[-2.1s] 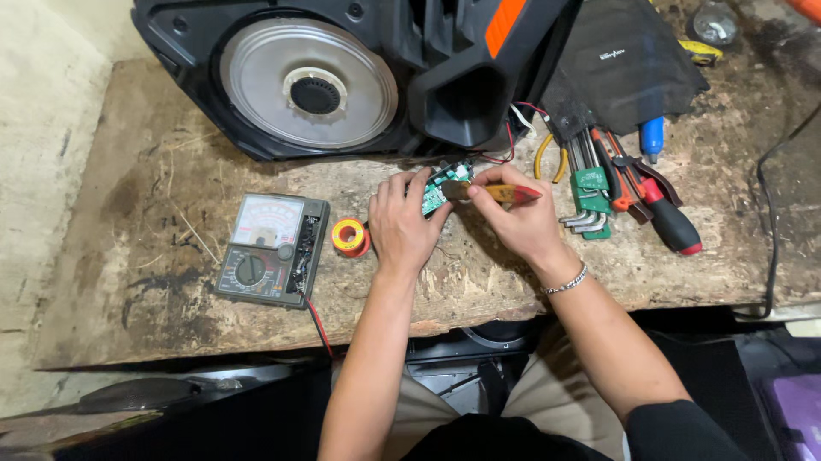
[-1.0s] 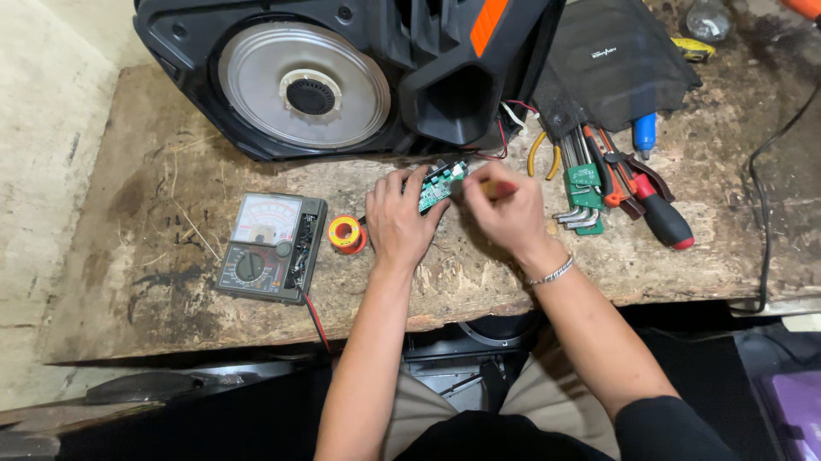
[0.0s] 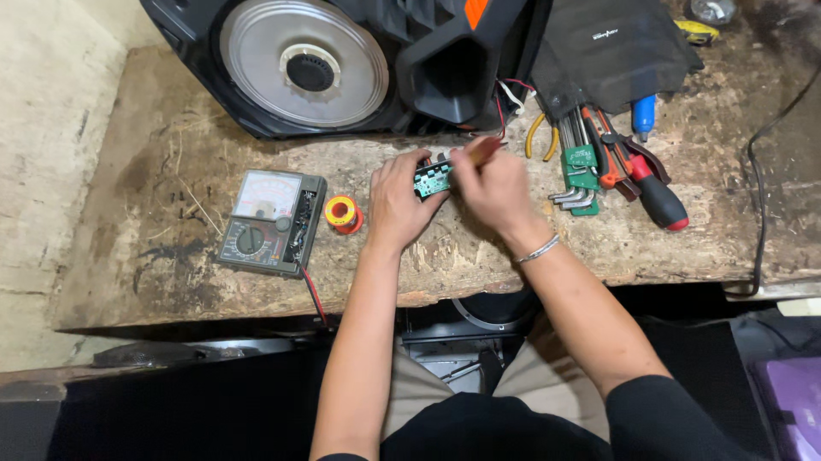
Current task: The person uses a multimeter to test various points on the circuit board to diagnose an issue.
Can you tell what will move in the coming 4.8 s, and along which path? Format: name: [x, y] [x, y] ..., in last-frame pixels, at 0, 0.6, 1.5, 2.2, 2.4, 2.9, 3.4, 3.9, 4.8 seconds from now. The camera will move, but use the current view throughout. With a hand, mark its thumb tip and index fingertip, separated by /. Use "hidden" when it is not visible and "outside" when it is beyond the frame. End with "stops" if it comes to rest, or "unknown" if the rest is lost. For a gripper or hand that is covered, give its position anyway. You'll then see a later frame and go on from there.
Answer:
small brush with yellow and red handle: [478, 152] [475, 174] [447, 198] [509, 144] [501, 154] [503, 146] [525, 117] [511, 127] [511, 127]
left hand: [443, 198]/[428, 156] [447, 194]/[430, 153] [456, 196]/[431, 153] [446, 194]/[430, 152] [444, 195]/[429, 153] [438, 195]/[428, 155] [408, 194]/[415, 154] [350, 320]/[325, 307] [473, 370]/[470, 317]
right hand: [448, 157]/[459, 168] [444, 175]/[449, 175] [426, 197]/[425, 189] [491, 145]/[495, 163] [475, 157]/[483, 163] [479, 152]/[488, 153] [517, 136]/[538, 111] [504, 214]/[499, 230] [480, 325]/[462, 327]

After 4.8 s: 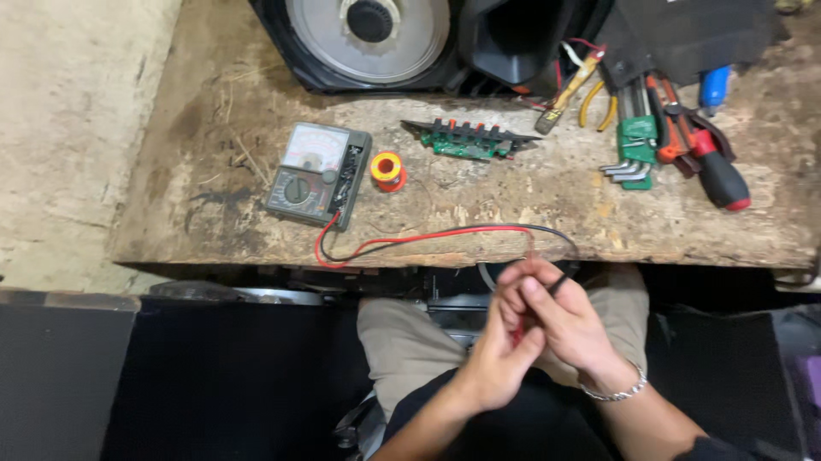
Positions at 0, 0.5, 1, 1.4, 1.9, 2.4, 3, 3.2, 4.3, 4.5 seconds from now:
red multimeter probe with lead: [517, 336] [465, 389] [413, 443] [496, 389] [227, 452] [501, 377] [416, 366] [411, 371] [470, 359] [465, 356]
black multimeter probe with lead: [550, 291] [627, 214] [591, 255] [562, 289] [571, 267] [528, 362] [577, 291] [591, 297] [438, 319] [447, 343]
left hand: [519, 320]/[516, 273] [323, 429]/outside [431, 443]/[412, 446] [501, 395]/[476, 399] [232, 445]/[267, 439] [498, 385]/[497, 399] [430, 364]/[409, 380] [425, 362]/[406, 384] [453, 334]/[459, 329] [456, 341]/[447, 336]
right hand: [526, 281]/[505, 284] [635, 215]/[613, 211] [538, 290]/[527, 281] [561, 291]/[562, 313] [553, 274]/[556, 263] [561, 371]/[516, 381] [548, 286]/[524, 283] [593, 254]/[564, 282] [552, 276]/[543, 275] [534, 359]/[508, 357]

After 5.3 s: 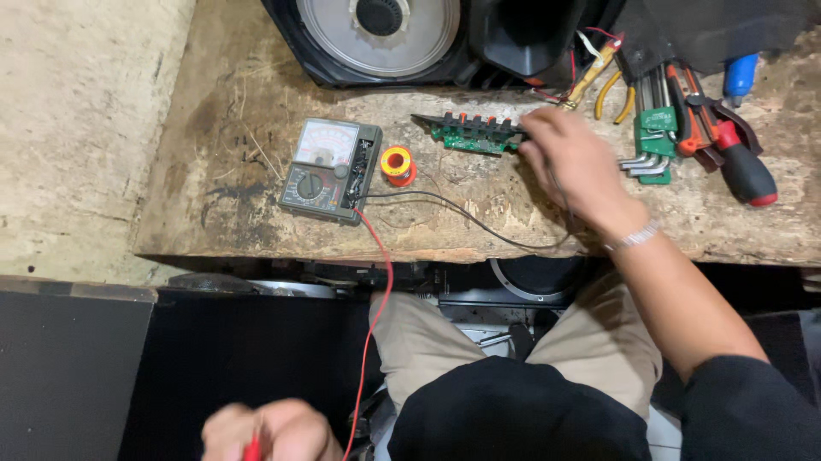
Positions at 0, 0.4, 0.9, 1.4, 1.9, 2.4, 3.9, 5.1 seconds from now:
green circuit board with black panel: [478, 133] [478, 133] [503, 133] [504, 134] [507, 134] stops
red multimeter probe with lead: [448, 243] [432, 171] [476, 134] stops
black multimeter probe with lead: [544, 160] [546, 155] [567, 111] [546, 160] [548, 158] [549, 157] [549, 154] [555, 150]
right hand: [529, 143]/[528, 117] [526, 143]/[523, 125] [618, 112]/[560, 94] [521, 154]/[524, 146] [521, 152]/[524, 146] [520, 152]/[526, 146] [520, 148]/[524, 144] [533, 141]/[536, 140]

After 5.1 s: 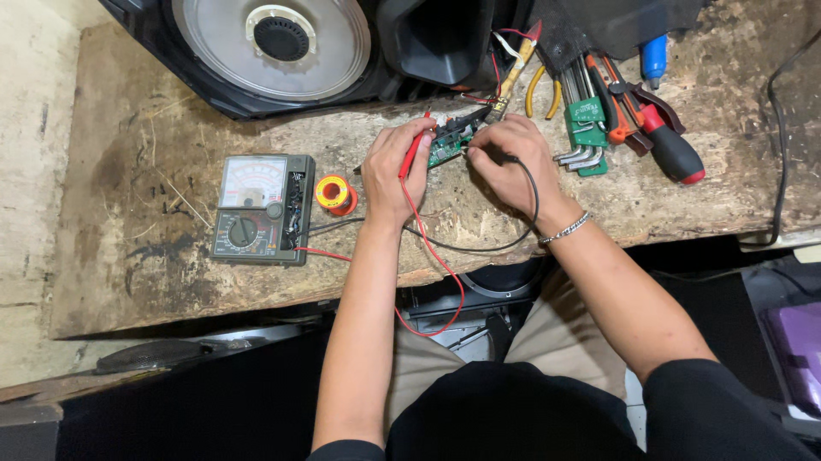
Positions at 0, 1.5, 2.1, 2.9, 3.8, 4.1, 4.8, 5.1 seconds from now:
red multimeter probe with lead: [412, 151] [409, 151] [411, 156] [411, 153] [425, 182] [430, 180] stops
black multimeter probe with lead: [494, 154] [508, 143] [509, 141] [508, 145] stops
left hand: [428, 137]/[435, 125] [425, 135]/[433, 123] [425, 139]/[434, 125] [425, 138]/[434, 125] [439, 166]/[441, 165] [446, 167]/[447, 162] stops
right hand: [471, 148]/[473, 146] [484, 133]/[484, 130] [484, 132]/[484, 128] [482, 137]/[482, 134] [476, 145]/[477, 141] stops

